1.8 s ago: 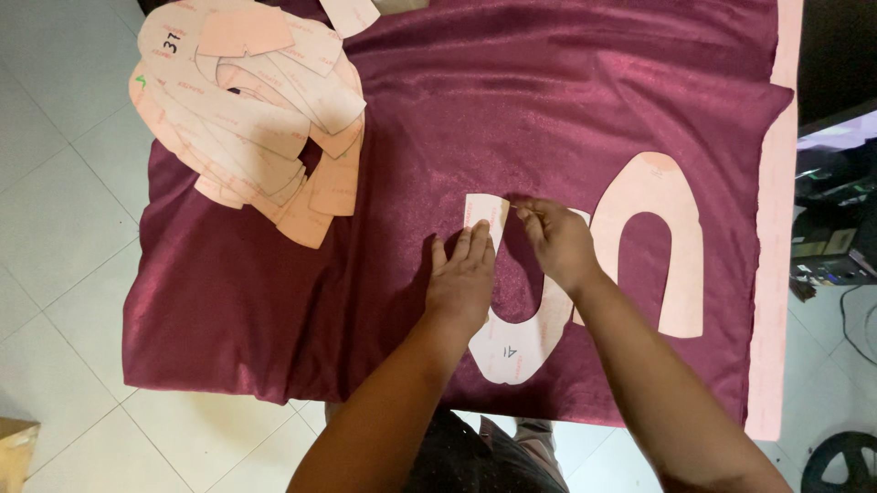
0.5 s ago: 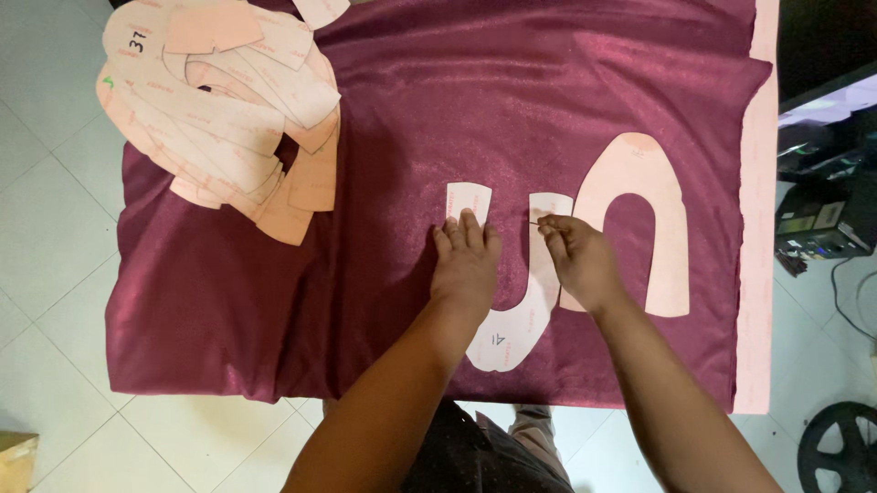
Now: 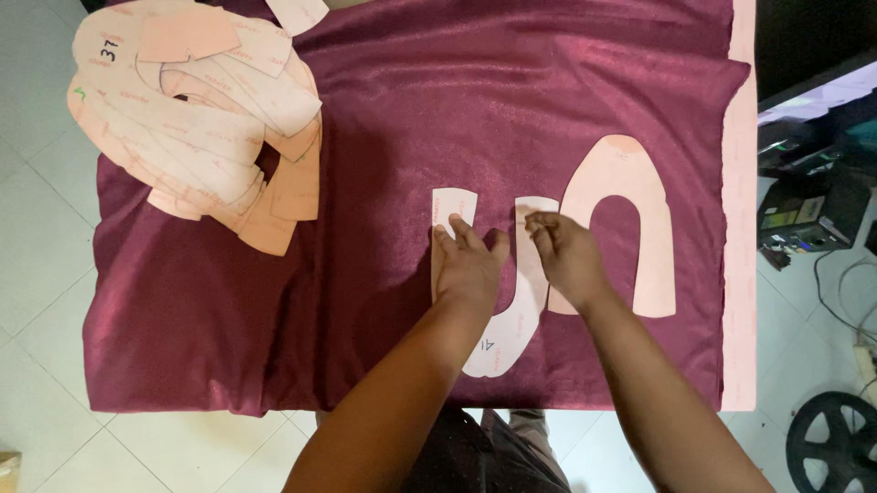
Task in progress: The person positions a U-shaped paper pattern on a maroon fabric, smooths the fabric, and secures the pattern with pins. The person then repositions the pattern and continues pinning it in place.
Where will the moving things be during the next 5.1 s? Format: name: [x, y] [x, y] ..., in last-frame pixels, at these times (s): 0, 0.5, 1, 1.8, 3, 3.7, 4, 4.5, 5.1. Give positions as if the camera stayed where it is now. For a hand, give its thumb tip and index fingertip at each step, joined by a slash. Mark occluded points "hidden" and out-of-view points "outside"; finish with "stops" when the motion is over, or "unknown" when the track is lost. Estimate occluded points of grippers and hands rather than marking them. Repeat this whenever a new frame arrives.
thin pin-like marking tool: [528, 218] [520, 206] [527, 204] [521, 201] [548, 238] [547, 274] [540, 297] [531, 313] [534, 304]
left hand: [477, 293]/[503, 221] [465, 311]/[515, 235] [459, 312]/[509, 236] [458, 306]/[508, 233] [459, 314]/[507, 235] [450, 314]/[508, 240] [491, 315]/[508, 232] [492, 309]/[507, 228] [495, 304]/[507, 222]
right hand: [537, 227]/[534, 220] [533, 205]/[530, 200] [540, 204]/[535, 198] [529, 204]/[525, 196] [552, 243]/[552, 237] [555, 282]/[551, 274] [545, 306]/[541, 302] [534, 328]/[532, 317] [535, 314]/[535, 306]

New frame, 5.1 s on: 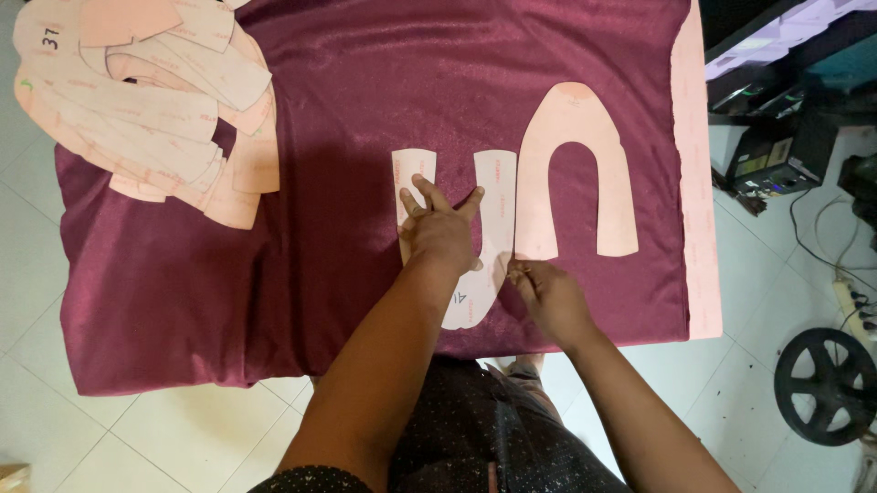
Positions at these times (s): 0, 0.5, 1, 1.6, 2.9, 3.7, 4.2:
thin pin-like marking tool: [514, 267] [516, 249] [500, 289] [496, 309] [464, 331] [461, 334] [461, 326]
left hand: [475, 269]/[480, 188] [471, 267]/[479, 188] [471, 268]/[478, 186] [476, 269]/[463, 179] [480, 270]/[465, 181] [481, 273]/[470, 181] [417, 239]/[470, 182]
right hand: [516, 277]/[516, 269] [518, 258]/[516, 254] [508, 301]/[507, 294] [499, 319]/[500, 313] [481, 342]/[475, 332] [470, 342]/[463, 334] [473, 340]/[466, 332]

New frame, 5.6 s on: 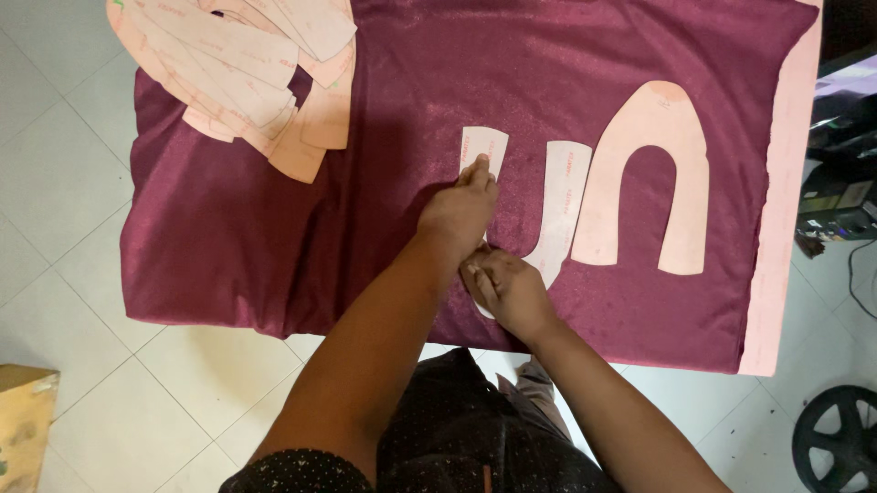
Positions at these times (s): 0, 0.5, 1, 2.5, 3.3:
thin pin-like marking tool: hidden [481, 292] [499, 323] [590, 169] [581, 230]
left hand: [464, 220]/[488, 171] [470, 259]/[493, 180] [454, 235]/[484, 180] [458, 249]/[482, 189] [464, 255]/[464, 189]
right hand: [477, 275]/[475, 266] [491, 315]/[488, 305] [512, 344]/[510, 337] [592, 176]/[593, 171] [552, 240]/[601, 224]

